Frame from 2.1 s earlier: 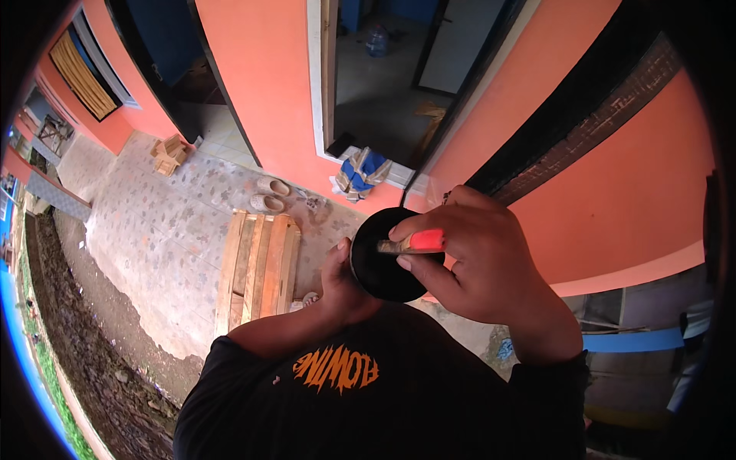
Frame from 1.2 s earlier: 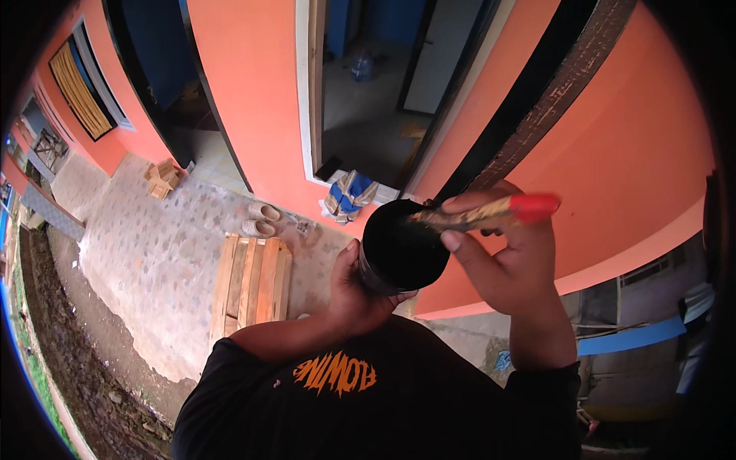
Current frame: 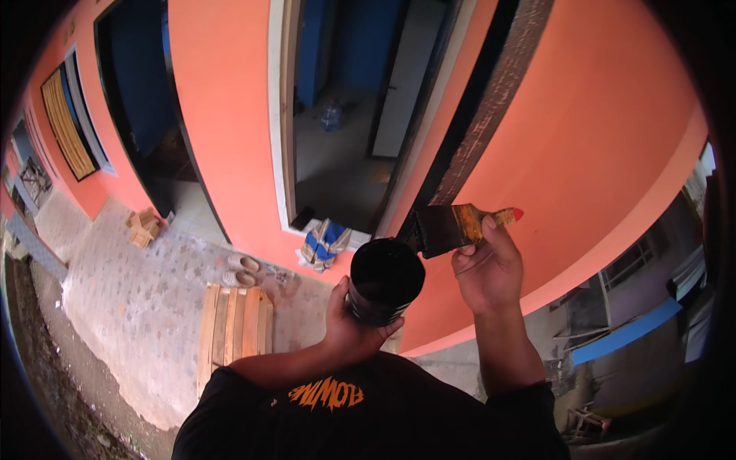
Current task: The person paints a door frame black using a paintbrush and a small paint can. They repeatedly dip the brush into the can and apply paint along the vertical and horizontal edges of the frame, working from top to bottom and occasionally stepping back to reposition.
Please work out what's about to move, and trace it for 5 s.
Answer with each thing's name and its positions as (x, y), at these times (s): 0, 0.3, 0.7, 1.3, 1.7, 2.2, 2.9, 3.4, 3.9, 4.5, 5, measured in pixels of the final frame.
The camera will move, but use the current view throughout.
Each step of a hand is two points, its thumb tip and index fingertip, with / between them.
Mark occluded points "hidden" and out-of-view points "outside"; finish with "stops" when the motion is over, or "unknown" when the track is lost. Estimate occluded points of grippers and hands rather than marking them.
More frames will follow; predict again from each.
red-tipped paintbrush: (469, 224) (585, 166) hidden hidden hidden hidden hidden hidden hidden hidden hidden
small black paint can: (385, 281) (372, 273) (376, 266) (373, 267) (375, 269) (383, 269) (383, 268) (382, 269) (378, 267) stops
left hand: (343, 276)/(382, 272) (338, 266)/(382, 261) (341, 260)/(383, 256) (340, 260)/(381, 256) (341, 261)/(381, 259) (347, 260)/(388, 257) (346, 260)/(385, 257) (348, 259)/(388, 258) (343, 260)/(383, 256) stops
right hand: (490, 217)/(483, 217) (600, 186)/(602, 170) unknown

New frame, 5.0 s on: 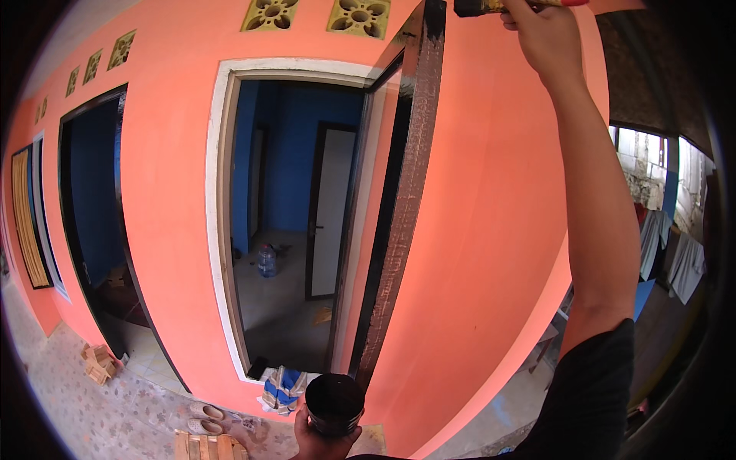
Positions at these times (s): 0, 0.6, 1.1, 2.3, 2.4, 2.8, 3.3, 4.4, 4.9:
red-tipped paintbrush: (504, 3) outside (481, 15) (469, 18) (472, 34) (482, 128) (486, 106) hidden (478, 164)
right hand: outside outside (478, 22)/(484, 23) outside/(488, 2) outside (464, 120)/(468, 121) (468, 97)/(476, 103) outside (460, 164)/(468, 166)

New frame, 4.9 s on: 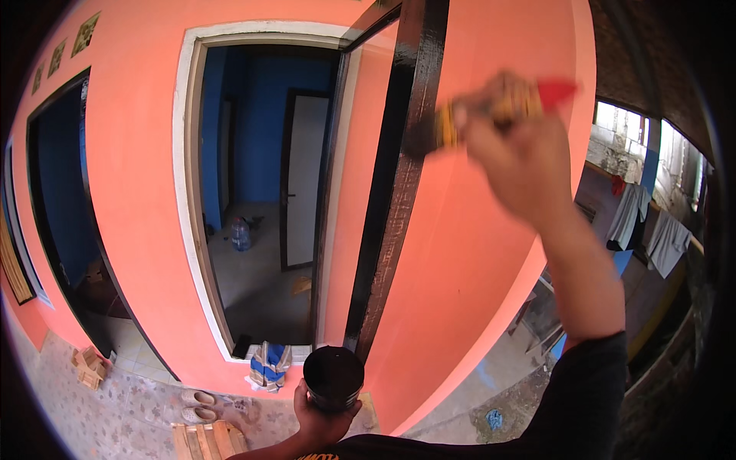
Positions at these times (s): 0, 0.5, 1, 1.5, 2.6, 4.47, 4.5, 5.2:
red-tipped paintbrush: (477, 118) (464, 212) (503, 40) (490, 46) (475, 219) (523, 67) (504, 105) (483, 144)
left hand: (303, 380)/(334, 366) (303, 380)/(333, 366) (305, 381)/(335, 367) (307, 380)/(337, 367) (302, 381)/(336, 368) (315, 389)/(344, 375) (314, 390)/(343, 376) (308, 382)/(337, 366)
right hand: (458, 117)/(466, 121) (448, 205)/(455, 197) (478, 37)/(489, 43) (472, 38)/(482, 43) (455, 208)/(465, 207) (508, 67)/(517, 70) (484, 107)/(498, 108) (463, 145)/(473, 136)

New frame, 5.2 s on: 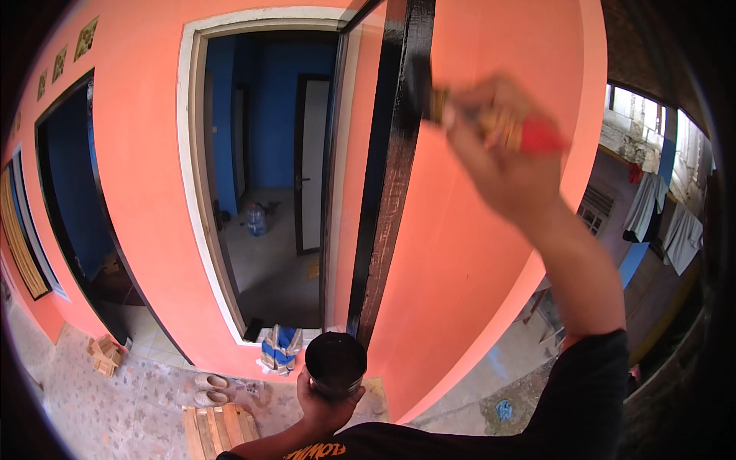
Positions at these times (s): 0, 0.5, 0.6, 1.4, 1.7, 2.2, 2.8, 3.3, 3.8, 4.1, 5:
red-tipped paintbrush: (471, 115) (519, 118) (499, 124) (541, 65) (466, 204) hidden hidden (486, 98) outside (487, 304) (333, 379)
small black paint can: (336, 365) (333, 365) (335, 365) (332, 367) (331, 366) (338, 364) (339, 364) (331, 363) (340, 362) (336, 369) (326, 389)
left hand: (306, 366)/(337, 351) (301, 367)/(339, 353) (302, 367)/(339, 353) (302, 368)/(336, 352) (301, 367)/(335, 351) (309, 366)/(344, 349) (307, 366)/(340, 352) (299, 367)/(332, 351) (306, 365)/(338, 349) (308, 371)/(336, 357) (280, 392)/(319, 362)
right hand: (449, 116)/(460, 107) (508, 109)/(513, 100) (489, 119)/(496, 110) (520, 63)/(528, 49) (448, 191)/(457, 181) outside outside (474, 100)/(475, 105) outside (472, 319)/(481, 297) (335, 390)/(327, 377)

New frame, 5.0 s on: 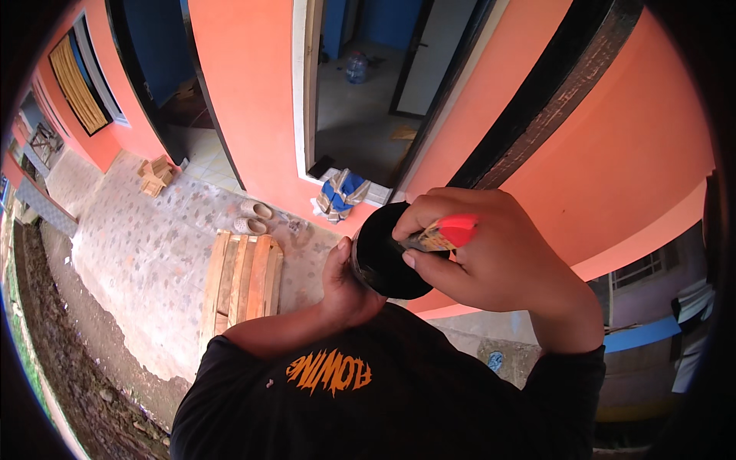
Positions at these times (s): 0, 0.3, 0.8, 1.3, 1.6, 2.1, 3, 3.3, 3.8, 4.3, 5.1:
red-tipped paintbrush: (421, 239) (444, 218) (503, 200) (481, 232) (468, 241) (480, 238) (554, 234) (581, 243) (542, 197) (656, 140) hidden
small black paint can: (391, 251) (397, 252) (405, 240) (414, 238) (417, 232) (418, 233) (391, 238) (404, 240) (408, 236) stops
left hand: (337, 234)/(396, 215) (337, 236)/(393, 215) (340, 226)/(400, 214) (359, 220)/(413, 210) (365, 219)/(414, 217) (368, 219)/(415, 219) (356, 223)/(405, 225) (367, 222)/(416, 224) (374, 222)/(417, 216) (375, 220)/(416, 216) (374, 226)/(412, 220)
right hand: (417, 255)/(416, 234) (437, 237)/(431, 214) (516, 197)/(507, 175) (461, 244)/(463, 224) (464, 250)/(455, 225) (460, 249)/(461, 228) (571, 244)/(570, 222) (560, 252)/(601, 243) (525, 204)/(552, 196) (638, 108)/(658, 114) unknown

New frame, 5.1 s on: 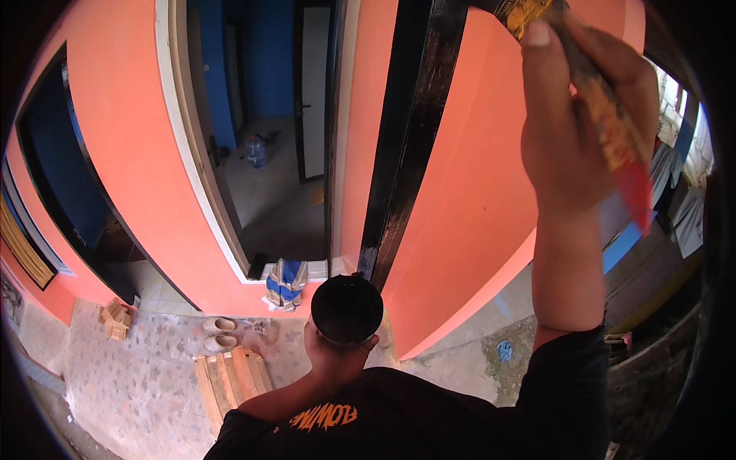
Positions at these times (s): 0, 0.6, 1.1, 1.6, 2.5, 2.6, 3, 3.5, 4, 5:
red-tipped paintbrush: (569, 63) (506, 102) (451, 255) (555, 19) (440, 247) (445, 276) hidden (425, 297) (407, 291) (396, 317)
small black paint can: (346, 310) (347, 309) (350, 307) (347, 307) (348, 310) (348, 311) (346, 315) (304, 326) (280, 334) (272, 338)
left hand: (315, 316)/(346, 295) (313, 312)/(346, 293) (321, 311)/(352, 292) (319, 312)/(350, 292) (329, 315)/(353, 292) (344, 322)/(354, 295) (329, 321)/(350, 301) (276, 330)/(313, 301) (249, 336)/(289, 309) (241, 334)/(285, 313)
right hand: (508, 51)/(536, 48) (466, 91)/(488, 91) (441, 255)/(454, 253) outside (433, 261)/(444, 254) (437, 267)/(447, 263) unknown

